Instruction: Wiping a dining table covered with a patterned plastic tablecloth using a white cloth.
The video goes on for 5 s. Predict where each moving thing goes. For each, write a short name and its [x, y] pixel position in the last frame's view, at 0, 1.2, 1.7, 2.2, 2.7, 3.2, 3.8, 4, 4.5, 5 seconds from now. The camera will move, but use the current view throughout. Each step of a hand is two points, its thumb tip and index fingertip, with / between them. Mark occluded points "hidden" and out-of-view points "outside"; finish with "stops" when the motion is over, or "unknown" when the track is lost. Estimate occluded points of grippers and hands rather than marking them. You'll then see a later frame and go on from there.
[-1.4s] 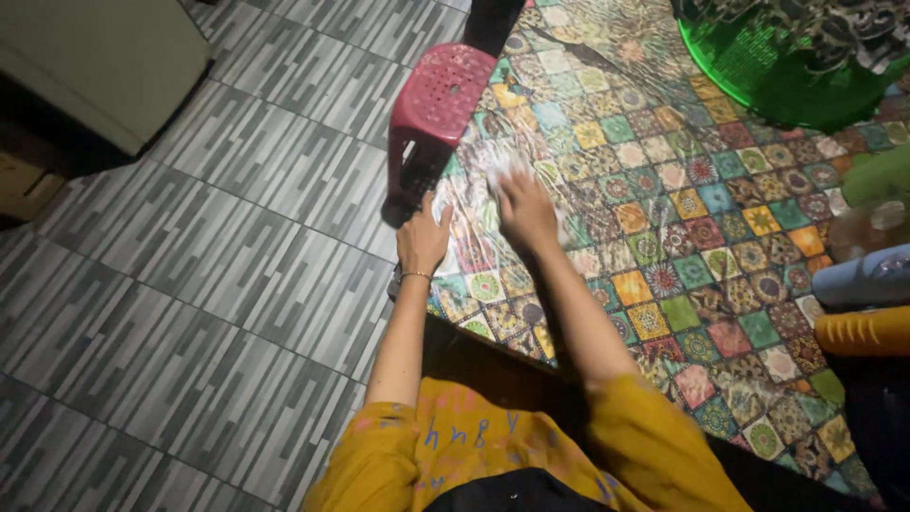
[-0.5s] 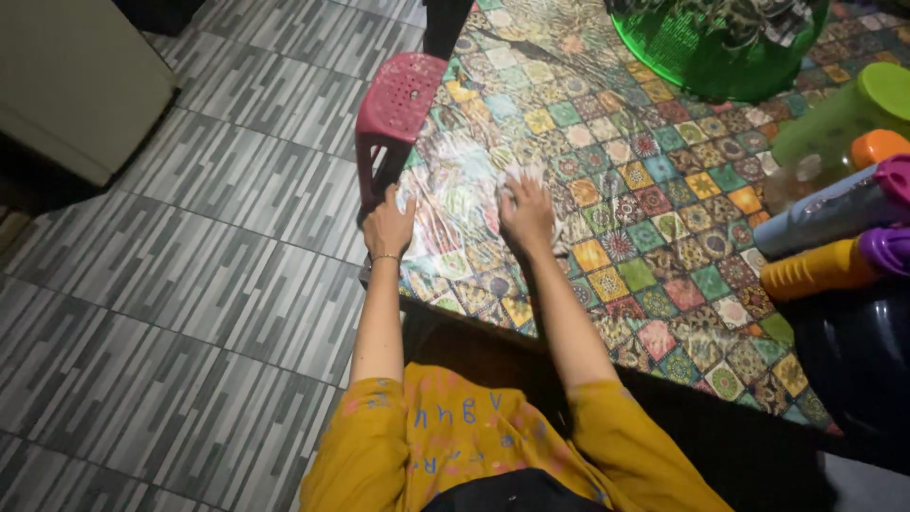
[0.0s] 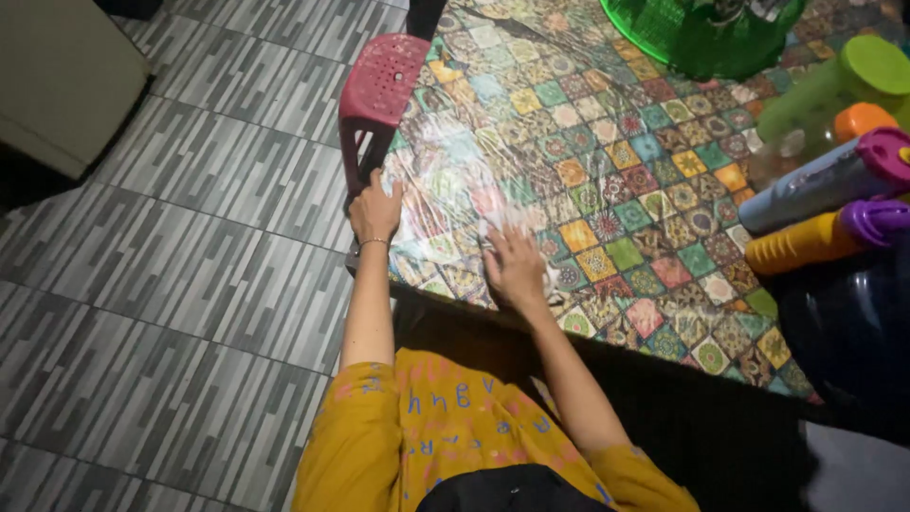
white cloth: [512, 249] [518, 220] [584, 222] [652, 242] [565, 230] [695, 268] [663, 253] [678, 262] [626, 268] [602, 245]
left hand: [399, 181]/[376, 168] [401, 179]/[378, 165] [397, 181]/[374, 165] [402, 178]/[378, 160] [404, 179]/[382, 163] [405, 178]/[380, 161] [529, 215]/[517, 184] [529, 214]/[517, 183] [527, 216]/[516, 185] [580, 246]/[574, 217]
right hand: [486, 253]/[489, 229] [486, 220]/[487, 206] [563, 218]/[566, 203] [641, 229]/[632, 229] [540, 225]/[542, 208] [672, 256]/[688, 247] [652, 247]/[647, 238] [658, 249]/[666, 238] [607, 266]/[605, 250] [592, 248]/[614, 226]

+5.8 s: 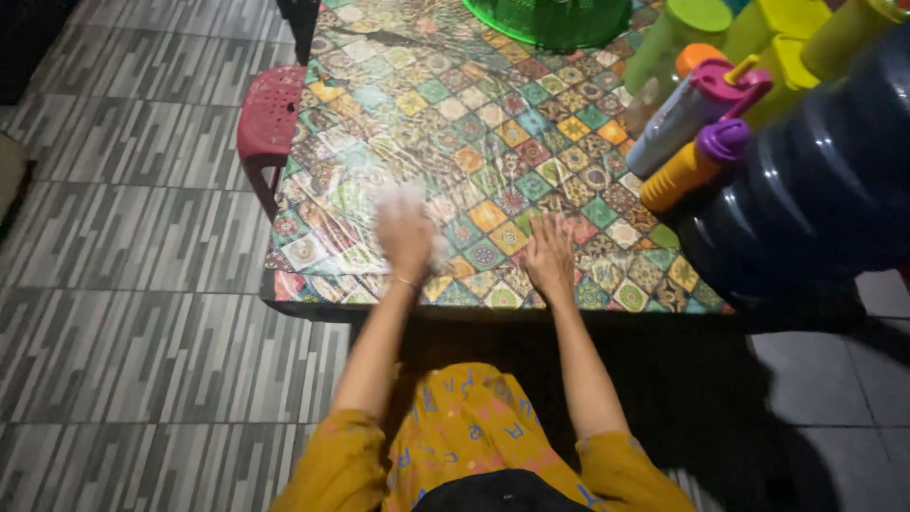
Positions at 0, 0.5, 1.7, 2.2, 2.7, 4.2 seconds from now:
white cloth: [408, 216] [442, 191] [435, 241] [439, 200] [507, 195] [482, 185]
left hand: [424, 215]/[415, 203] [456, 191]/[458, 171] [455, 252]/[449, 223] [456, 206]/[450, 185] [523, 206]/[524, 190] [498, 193]/[498, 176]
right hand: [530, 237]/[533, 210] [533, 239]/[537, 215] [535, 235]/[539, 215] [536, 236]/[540, 214] [538, 236]/[541, 215] [543, 239]/[551, 213]

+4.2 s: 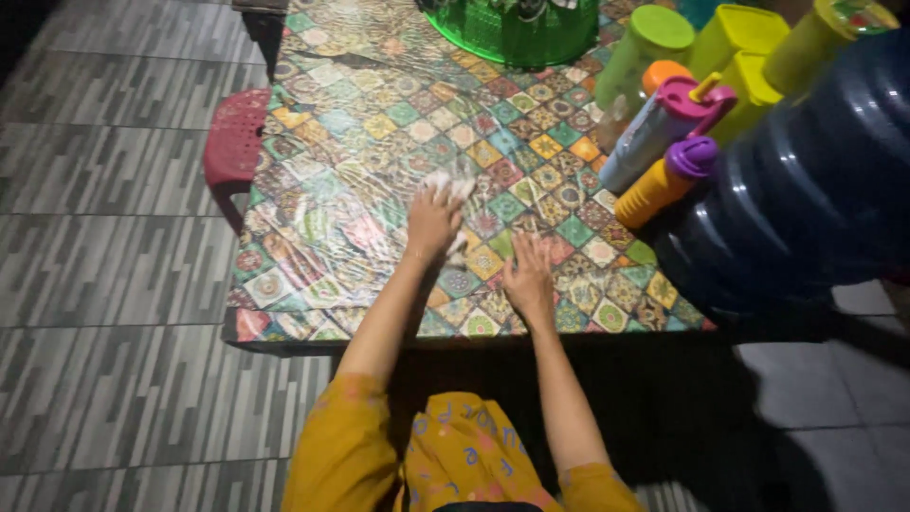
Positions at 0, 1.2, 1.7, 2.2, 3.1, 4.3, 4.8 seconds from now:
white cloth: [445, 205] [413, 227] [392, 181] [358, 219] [355, 251] [429, 194] [443, 241]
left hand: [461, 213]/[462, 195] [431, 233]/[431, 215] [410, 181]/[404, 168] [377, 222]/[369, 202] [374, 249]/[368, 229] [447, 192]/[445, 181] [460, 251]/[462, 232]

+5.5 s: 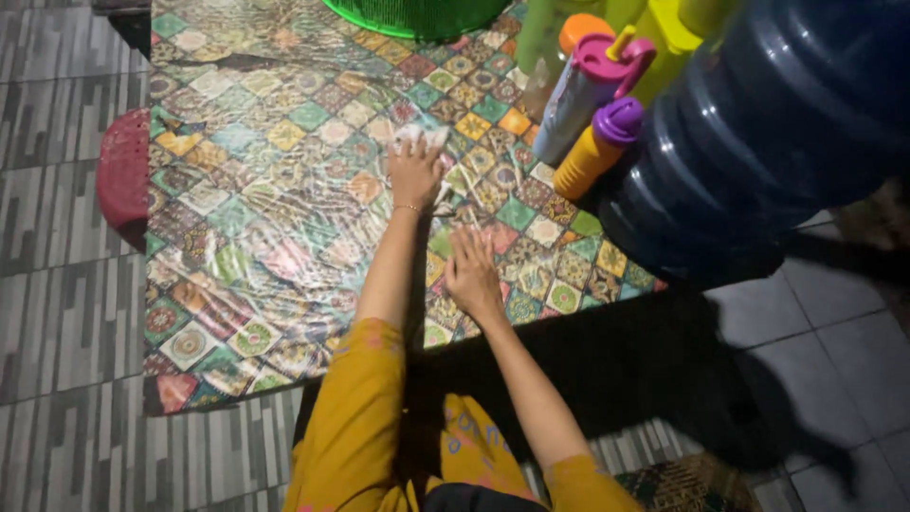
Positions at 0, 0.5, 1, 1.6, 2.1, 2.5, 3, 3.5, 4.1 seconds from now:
white cloth: [422, 158] [440, 232] [389, 228] [448, 241] [496, 205] [410, 230] [525, 251] [517, 226] [492, 188]
left hand: [439, 161]/[435, 144] [440, 236]/[442, 209] [356, 253]/[342, 223] [356, 248]/[343, 219] [338, 249]/[325, 222] stops
right hand: [449, 258]/[454, 230] [455, 245]/[459, 226] [369, 254]/[364, 230] [417, 254]/[424, 234] [467, 215]/[477, 194] [388, 252]/[392, 236] [496, 254]/[509, 234] [494, 235]/[499, 219] [469, 199]/[491, 170]

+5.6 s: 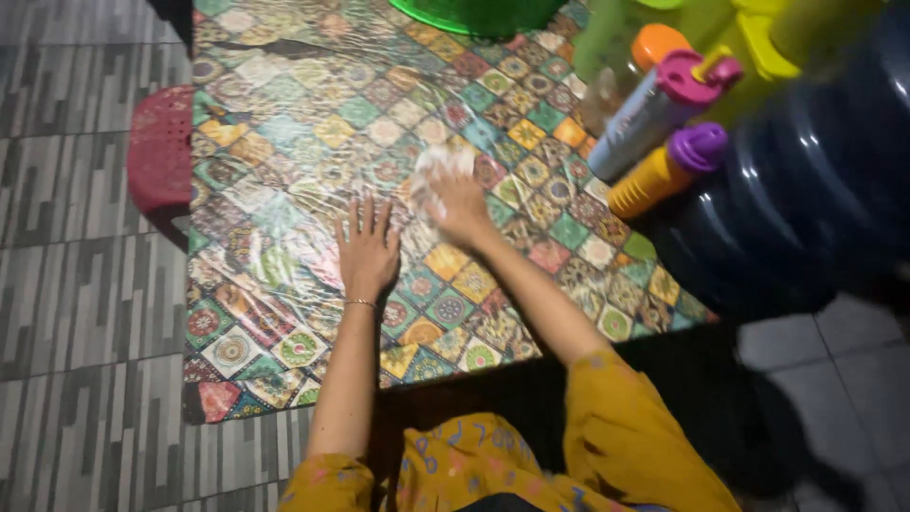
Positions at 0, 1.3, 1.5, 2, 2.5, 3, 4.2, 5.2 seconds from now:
white cloth: [442, 175] [416, 80] [346, 78] [362, 89] [323, 156] [341, 118] [474, 215] [411, 284]
left hand: [394, 228]/[385, 197] [390, 209]/[371, 185] [378, 201]/[351, 176] [370, 192]/[322, 174] [360, 190]/[313, 179] [367, 192]/[322, 179] [357, 205]/[341, 187] [374, 210]/[371, 200]
right hand: [425, 203]/[429, 173] [397, 96]/[403, 68] [324, 100]/[327, 72] [351, 112]/[350, 85] [329, 186]/[312, 162] [330, 147]/[329, 116] [457, 238]/[461, 209] [404, 318]/[400, 281]

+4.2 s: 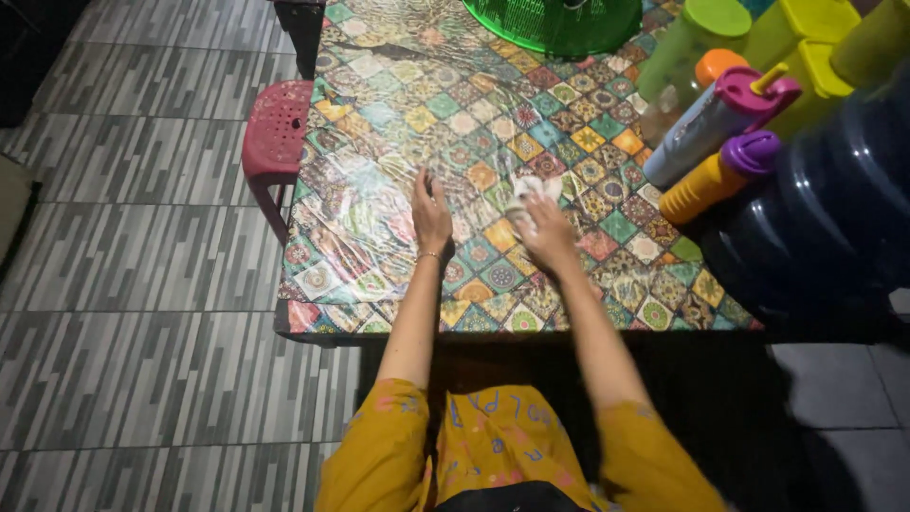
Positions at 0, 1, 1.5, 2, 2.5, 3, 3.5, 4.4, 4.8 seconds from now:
white cloth: [535, 202] [473, 249] [493, 222] [525, 217] [531, 256] [526, 283] [512, 260] [637, 238] [603, 239]
left hand: [435, 179]/[423, 164] [448, 185]/[446, 179] [447, 184]/[447, 181] [456, 185]/[450, 186] [462, 195]/[452, 187] [465, 195]/[455, 185] stops
right hand: [517, 220]/[523, 196] [463, 279]/[463, 246] [478, 240]/[482, 213] [501, 238]/[511, 211] [512, 286]/[514, 258] [518, 318]/[514, 284] [496, 292]/[496, 261] [608, 240]/[619, 226] [587, 251]/[593, 232]

